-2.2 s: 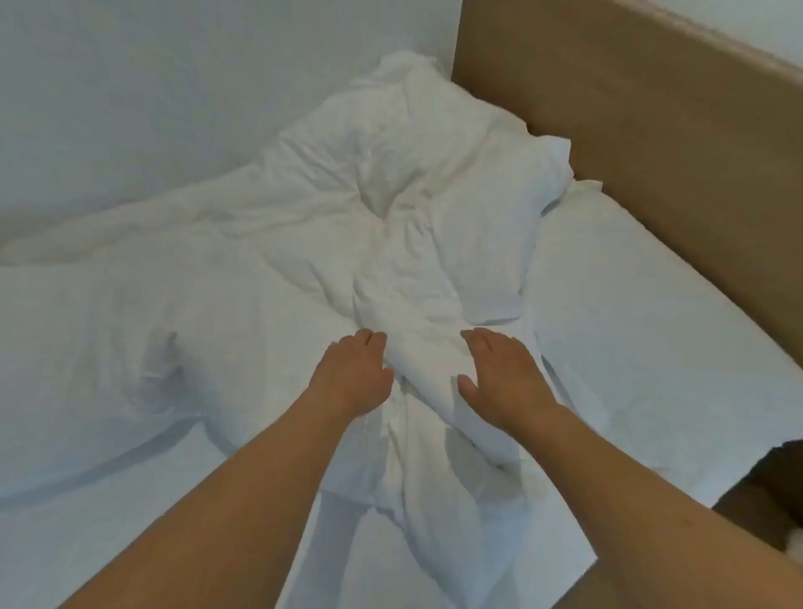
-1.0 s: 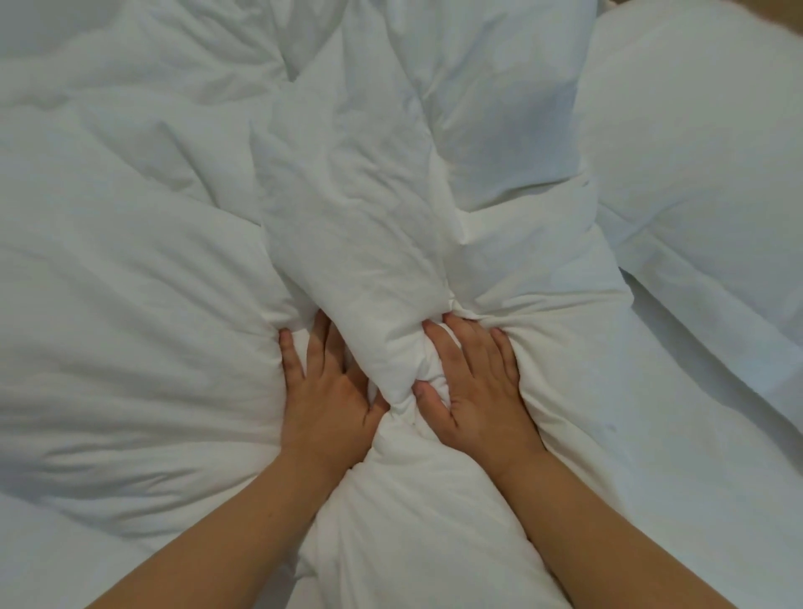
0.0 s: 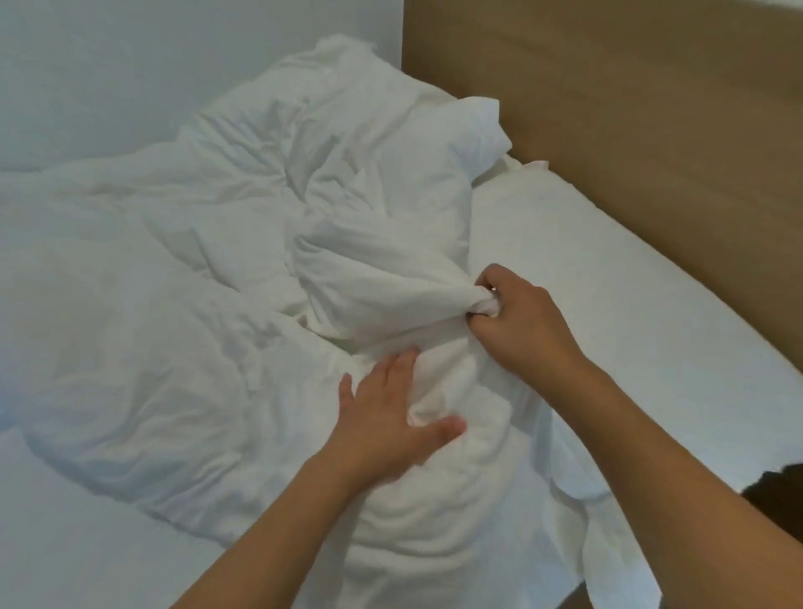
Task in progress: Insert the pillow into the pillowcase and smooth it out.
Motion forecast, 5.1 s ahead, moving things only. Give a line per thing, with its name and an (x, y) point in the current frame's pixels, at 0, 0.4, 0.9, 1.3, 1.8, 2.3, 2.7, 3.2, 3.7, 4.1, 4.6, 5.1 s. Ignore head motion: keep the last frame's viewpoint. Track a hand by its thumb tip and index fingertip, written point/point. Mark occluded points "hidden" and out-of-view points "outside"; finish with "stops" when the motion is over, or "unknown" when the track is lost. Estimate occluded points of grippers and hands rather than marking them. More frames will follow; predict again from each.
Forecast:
white duvet: (276, 326) (295, 340) (283, 332) (299, 329) (309, 325) (364, 304) (472, 301) (506, 344) (528, 361) (460, 375) (335, 374) (212, 358)
left hand: (454, 417)/(418, 352) (490, 510)/(446, 434) (399, 225)/(407, 210) (408, 424)/(397, 415) (472, 309)/(429, 291) (452, 258)/(440, 263) (569, 208)/(561, 162) (650, 447)/(649, 386) (720, 522)/(667, 404) (636, 478)/(603, 410) (318, 491)/(291, 504) (229, 496)/(250, 449)
right hand: (475, 305)/(478, 303) (480, 409)/(491, 391) (587, 246)/(561, 285) (514, 372)/(528, 365) (523, 428)/(520, 417) (601, 301)/(552, 332) outside (779, 328)/(775, 316) (729, 332)/(732, 296) (669, 359)/(694, 326) (401, 463)/(397, 456) (320, 529)/(327, 458)

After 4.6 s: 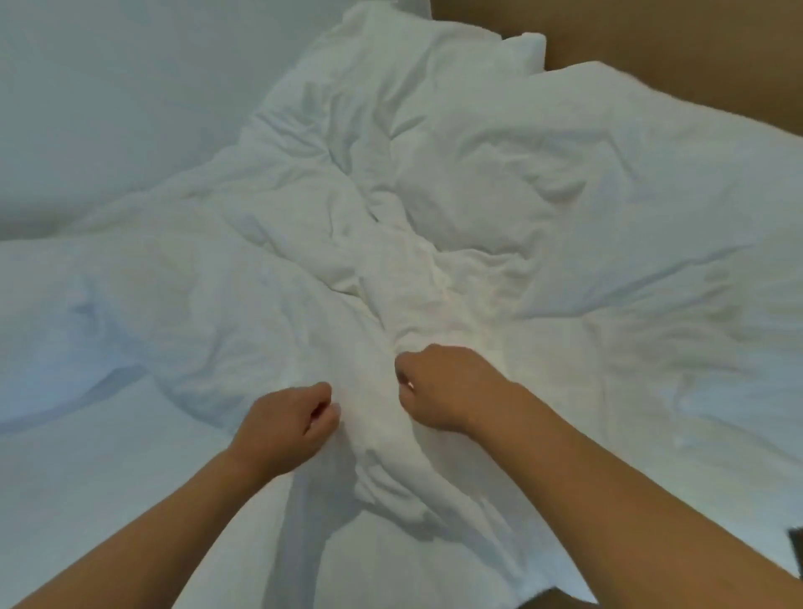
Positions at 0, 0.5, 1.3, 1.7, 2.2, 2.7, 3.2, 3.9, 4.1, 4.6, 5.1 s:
white duvet: (339, 301) (265, 309) (179, 352) (165, 358) (179, 365) (98, 422) (7, 549) outside outside outside outside
left hand: (337, 406)/(317, 417) (291, 424)/(306, 388) (137, 494)/(139, 461) (146, 486)/(153, 440) (164, 475)/(175, 433) (131, 503)/(129, 515) outside (4, 589)/outside outside outside outside
right hand: (404, 380)/(406, 377) (365, 454)/(370, 395) (169, 440)/(194, 417) (195, 453)/(213, 415) (206, 439)/(215, 404) (139, 542)/(160, 523) outside outside (25, 598)/(55, 575) outside outside

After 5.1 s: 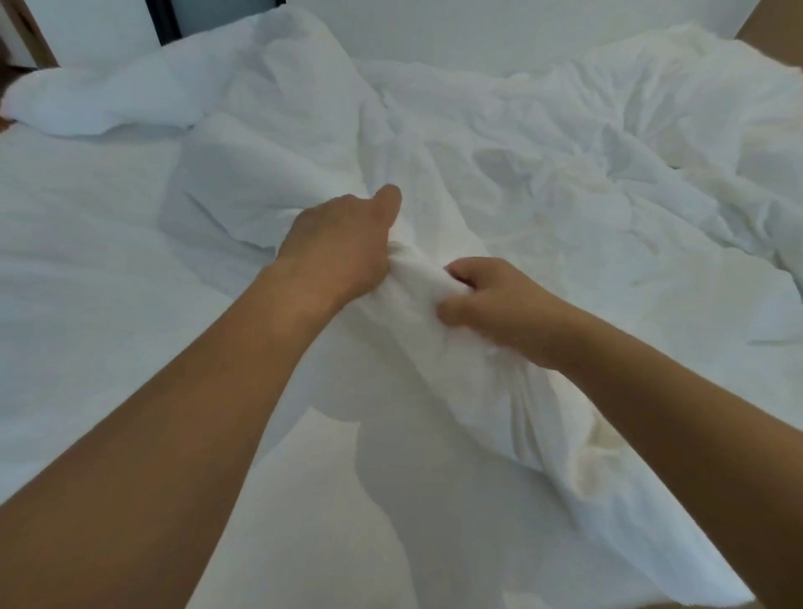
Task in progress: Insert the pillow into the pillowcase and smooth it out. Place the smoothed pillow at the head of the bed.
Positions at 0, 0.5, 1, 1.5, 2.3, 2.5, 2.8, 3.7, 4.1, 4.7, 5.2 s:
white duvet: (464, 213) (455, 215) (456, 210) (382, 210) (185, 210) (170, 283) (24, 326) (180, 205) (245, 190) (224, 150) (223, 142)
left hand: (362, 230)/(378, 212) (379, 288)/(347, 237) (321, 327)/(266, 265) (253, 254)/(254, 190) outside outside outside outside outside/(3, 129) (89, 72)/(43, 68) (89, 81)/(51, 79)
right hand: (443, 317)/(428, 292) (492, 307)/(490, 301) (455, 307)/(452, 306) (433, 307)/(439, 307) (272, 354)/(294, 242) (121, 516)/(145, 356) (38, 579)/(59, 566) (143, 159)/(176, 177) (149, 106)/(168, 79) (135, 108)/(158, 134) (120, 132)/(134, 117)

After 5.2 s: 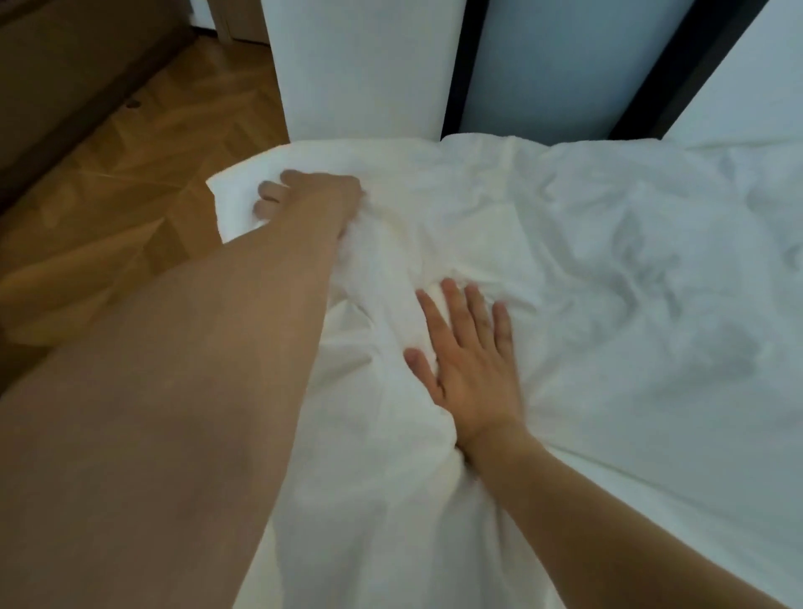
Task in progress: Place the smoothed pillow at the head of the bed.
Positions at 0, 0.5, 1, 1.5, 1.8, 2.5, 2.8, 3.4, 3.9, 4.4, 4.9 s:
white duvet: (602, 389) (588, 361) (613, 460) (567, 519) (628, 577) hidden hidden hidden hidden hidden hidden
left hand: (348, 187)/(288, 174) (391, 177)/(377, 156) (306, 346)/(306, 348) (304, 493)/(283, 422) (304, 470)/(279, 404) unknown
right hand: (412, 344)/(425, 290) (432, 346)/(439, 296) (436, 343)/(446, 296) (401, 496)/(417, 418) (398, 513)/(419, 433) unknown

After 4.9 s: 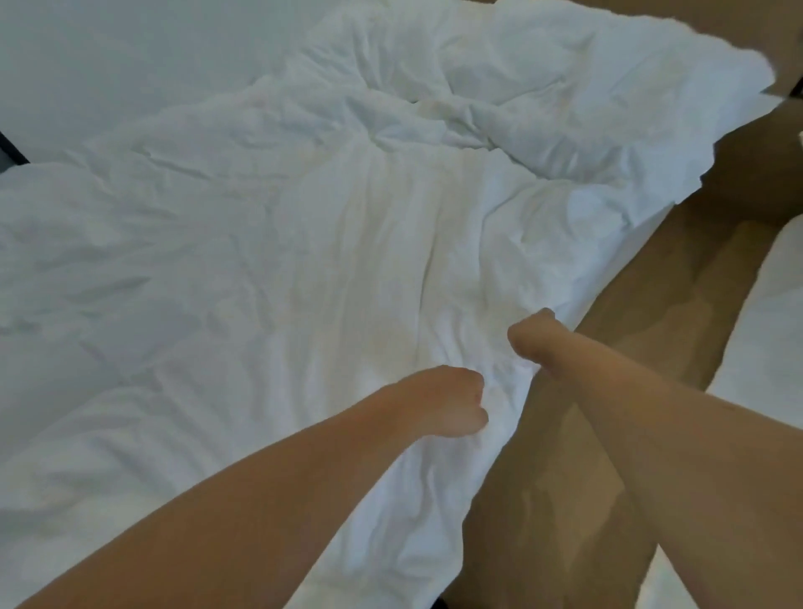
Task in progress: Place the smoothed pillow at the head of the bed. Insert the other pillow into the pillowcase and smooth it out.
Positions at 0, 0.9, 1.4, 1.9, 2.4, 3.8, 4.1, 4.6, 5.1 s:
white duvet: (289, 289) (425, 256) (365, 271) (312, 233) (400, 177) (465, 185) (544, 110) (599, 80) (497, 158)
left hand: (480, 407)/(472, 400) (594, 427)/(588, 424) (364, 241)/(358, 226) (310, 229)/(293, 213) (453, 153)/(436, 150) (487, 192)/(465, 183) (680, 155)/(655, 146) (739, 70)/(740, 82) (575, 218)/(564, 209)
right hand: (523, 335)/(537, 326) (672, 335)/(669, 339) (432, 261)/(435, 232) (383, 209)/(383, 184) (508, 163)/(504, 150) (522, 175)/(515, 160) (637, 90)/(653, 57) (742, 1)/(748, 1) (610, 188)/(588, 168)

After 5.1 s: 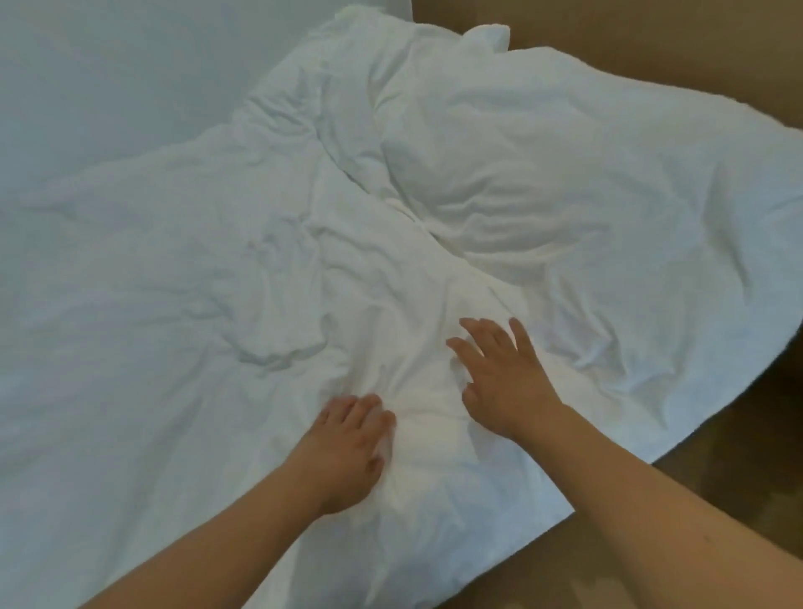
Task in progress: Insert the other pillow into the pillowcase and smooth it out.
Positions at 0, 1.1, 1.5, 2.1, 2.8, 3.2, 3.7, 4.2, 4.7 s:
white duvet: (276, 339) (316, 340) (255, 354) (143, 253) (237, 251) (236, 247) (243, 229) (243, 222) (250, 230)
left hand: (379, 457)/(390, 422) (477, 456)/(451, 424) (481, 502)/(427, 417) (165, 279)/(169, 279) (268, 279)/(261, 270) (268, 279)/(260, 270) (272, 244)/(263, 252) (278, 244)/(273, 258) (282, 252)/(280, 263)
right hand: (481, 402)/(463, 355) (539, 397)/(537, 418) (476, 311)/(476, 299) (353, 82)/(408, 107) (328, 267)/(341, 237) (331, 268)/(344, 240) (331, 269)/(349, 241) (337, 267)/(353, 245) (338, 267)/(352, 244)

